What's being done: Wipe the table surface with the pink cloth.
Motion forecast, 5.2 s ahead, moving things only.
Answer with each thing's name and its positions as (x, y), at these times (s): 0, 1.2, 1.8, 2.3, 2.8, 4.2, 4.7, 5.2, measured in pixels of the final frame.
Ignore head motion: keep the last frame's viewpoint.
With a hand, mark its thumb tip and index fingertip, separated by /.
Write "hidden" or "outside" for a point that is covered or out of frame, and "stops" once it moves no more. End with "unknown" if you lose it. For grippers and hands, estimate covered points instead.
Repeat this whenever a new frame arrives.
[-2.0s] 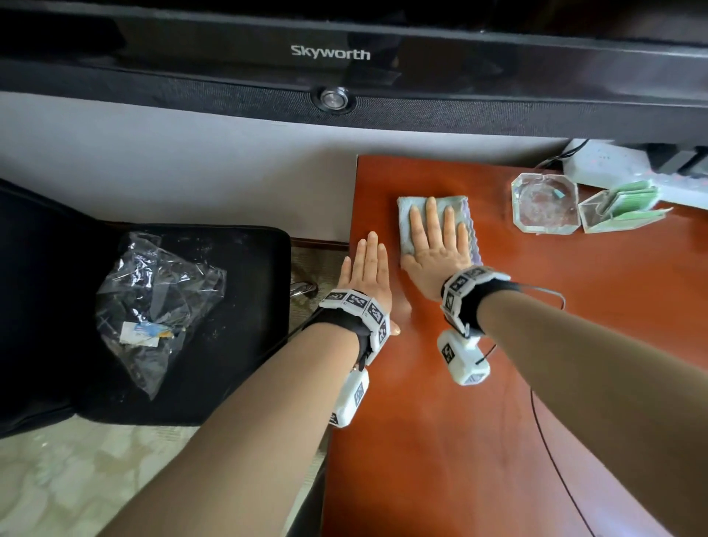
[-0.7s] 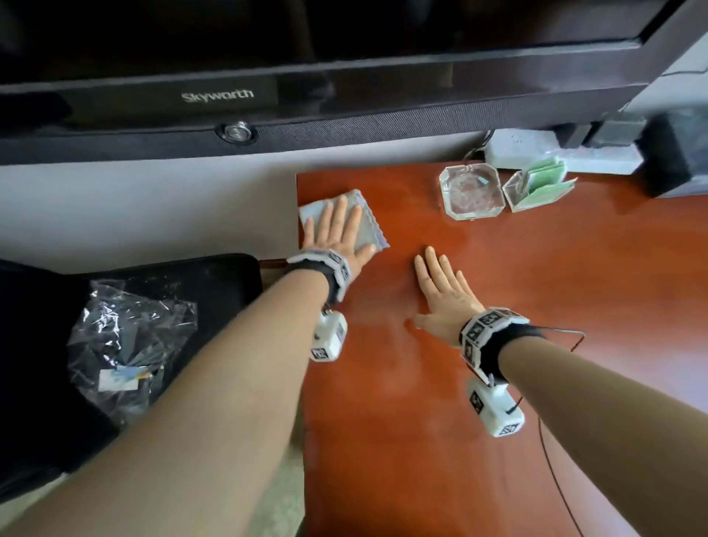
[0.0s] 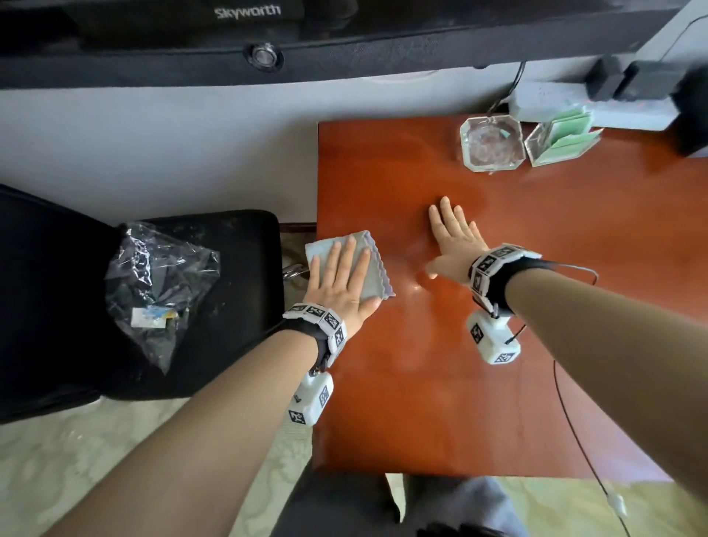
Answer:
folded pale grey cloth with lilac trim: (348, 269) (386, 256) (403, 229) (423, 225) (556, 208) (468, 149) (472, 186) (449, 148)
clear glass ashtray: (492, 144) (492, 144) (492, 144) (492, 144) (492, 144) (387, 143) (410, 147) (392, 142)
left hand: (378, 295)/(363, 249) (425, 286)/(405, 238) (421, 260)/(412, 209) (373, 253)/(353, 212) (406, 222)/(388, 189) (395, 177)/(356, 129) (421, 182)/(384, 136) (403, 175)/(365, 131)
right hand: (429, 275)/(432, 208) (424, 260)/(433, 208) (441, 243)/(443, 187) (395, 251)/(400, 211) (509, 231)/(534, 190) (441, 175)/(440, 138) (440, 212)/(444, 171) (422, 168)/(422, 135)

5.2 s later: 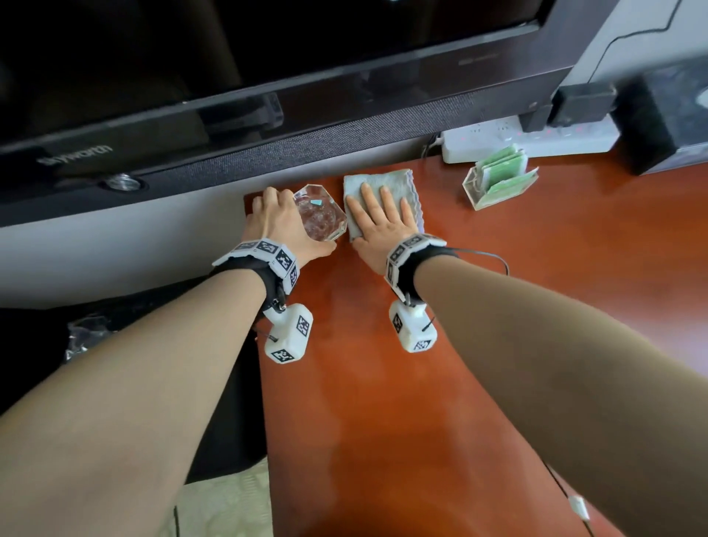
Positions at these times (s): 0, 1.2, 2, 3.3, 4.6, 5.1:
folded pale grey cloth with lilac trim: (383, 205) (418, 184) (462, 267) (600, 221) (514, 194) (609, 187)
clear glass ashtray: (316, 214) (361, 200) (409, 183) (410, 192) stops
clear holder with green packets: (499, 178) (499, 178) (499, 178) (500, 165) (443, 164) (443, 166)
left hand: (336, 245)/(289, 203) (379, 233)/(332, 190) (420, 217)/(382, 166) (500, 185)/(476, 160) (447, 187)/(421, 159) (447, 189)/(421, 162)
right hand: (357, 231)/(352, 195) (389, 210)/(387, 174) (434, 305)/(431, 253) (551, 236)/(568, 196) (486, 202)/(490, 172) (570, 184)/(603, 163)

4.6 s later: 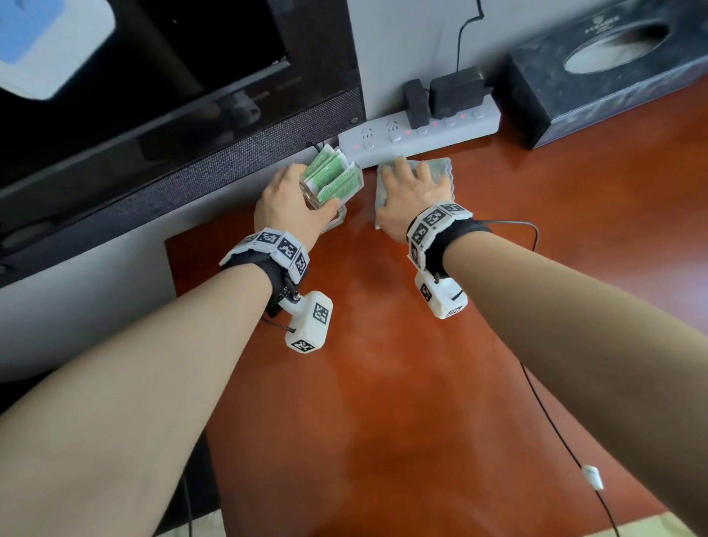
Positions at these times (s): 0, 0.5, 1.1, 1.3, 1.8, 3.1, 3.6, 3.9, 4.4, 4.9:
folded pale grey cloth with lilac trim: (415, 192) (504, 167) (421, 191) (396, 192) (464, 228) (437, 255) (333, 369) (417, 323) (336, 328) (389, 254)
clear holder with green packets: (331, 178) (331, 180) (316, 178) (316, 182) (377, 170) (370, 182) stops
left hand: (338, 201)/(310, 178) (339, 202)/(310, 180) (323, 200)/(294, 179) (320, 203)/(292, 182) (377, 192)/(355, 171) (270, 374)/(236, 348) (288, 389)/(237, 347) (288, 387)/(236, 348) (294, 382)/(239, 344) (296, 380)/(243, 341)
right hand: (387, 205)/(390, 174) (465, 172)/(496, 144) (381, 218)/(392, 178) (371, 229)/(361, 185) (436, 272)/(424, 221) (399, 292)/(392, 243) (306, 414)/(292, 365) (392, 347)/(387, 300) (309, 362)/(301, 314) (363, 280)/(361, 239)

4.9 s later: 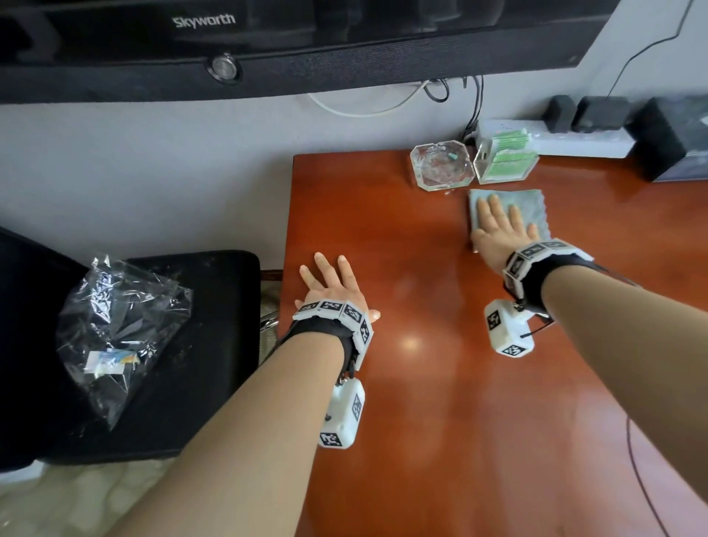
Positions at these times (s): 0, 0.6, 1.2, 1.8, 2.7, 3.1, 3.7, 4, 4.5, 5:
folded pale grey cloth with lilac trim: (509, 219) (484, 353) (482, 288) (478, 332) (532, 354) (420, 440) (347, 480) (291, 514) (366, 497) (385, 526)
left hand: (375, 311)/(338, 258) (373, 312)/(336, 258) (374, 309)/(336, 257) (362, 363)/(336, 305) (336, 424)/(307, 367) (307, 476)/(266, 423) (383, 505)/(362, 438) outside/(310, 469) outside/(395, 465) (379, 510)/(376, 437)
right hand: (476, 235)/(481, 203) (443, 387)/(450, 331) (438, 306)/(450, 264) (432, 350)/(443, 303) (494, 371)/(495, 323) (367, 481)/(376, 411) (432, 483)/(459, 429) (429, 482)/(456, 427) (429, 480)/(456, 427) outside/(401, 464)

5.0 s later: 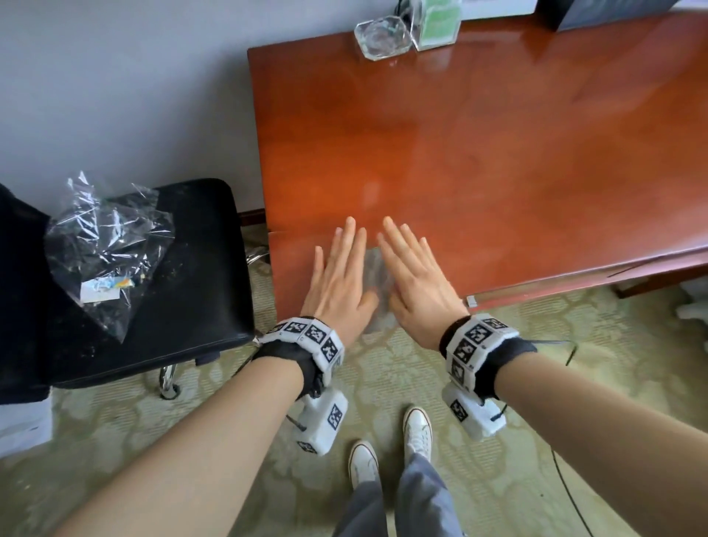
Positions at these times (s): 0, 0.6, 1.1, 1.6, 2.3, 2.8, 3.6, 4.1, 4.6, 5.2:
folded pale grey cloth with lilac trim: (376, 288) (498, 227) (421, 253) (494, 234) (470, 221) (547, 157) (558, 128) (444, 154) (567, 111) (516, 113)
left hand: (370, 283)/(359, 230) (359, 260)/(331, 221) (360, 260)/(332, 220) (360, 260)/(332, 221) (369, 238)/(337, 199) (399, 208)/(376, 158) (399, 208)/(377, 158) (400, 208)/(376, 157) (400, 208)/(377, 158) (407, 202)/(381, 128)
right hand: (396, 288)/(381, 236) (475, 240)/(492, 201) (384, 268)/(397, 225) (452, 239)/(476, 204) (441, 236)/(443, 196) (507, 161)/(529, 132) (522, 137)/(540, 109) (418, 167)/(417, 134) (533, 121)/(544, 97) (493, 118)/(497, 94)

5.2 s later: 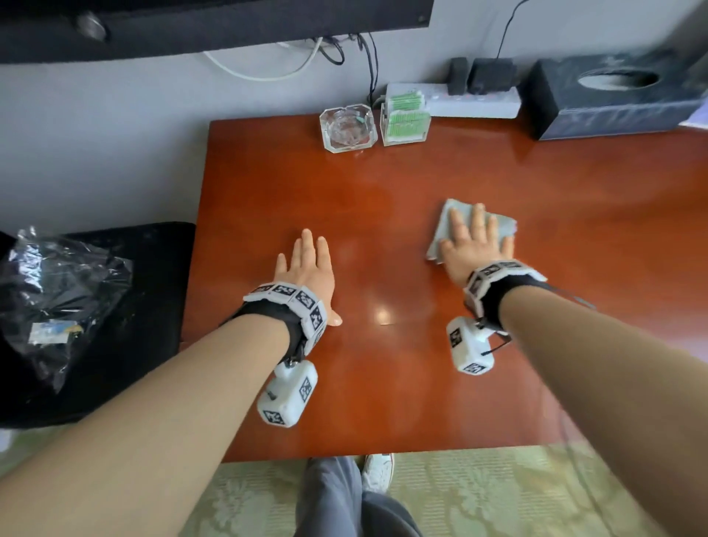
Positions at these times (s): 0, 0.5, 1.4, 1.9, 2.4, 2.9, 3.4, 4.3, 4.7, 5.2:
folded pale grey cloth with lilac trim: (472, 237) (488, 224) (502, 221) (502, 271) (503, 292) (469, 350) (480, 369) (552, 405) (420, 407) (590, 409)
left hand: (336, 324)/(320, 238) (333, 322)/(342, 235) (333, 319)/(340, 235) (334, 319)/(339, 234) (332, 319)/(340, 236) (348, 408)/(350, 301) (342, 424)/(349, 308) (344, 419)/(349, 307) stops
right hand: (446, 240)/(457, 210) (450, 229)/(468, 197) (467, 227)/(482, 196) (469, 277)/(481, 242) (457, 297)/(479, 260) (447, 374)/(433, 321) (433, 380)/(446, 330) (490, 396)/(522, 358) (373, 423)/(391, 375) (538, 405)/(560, 365)

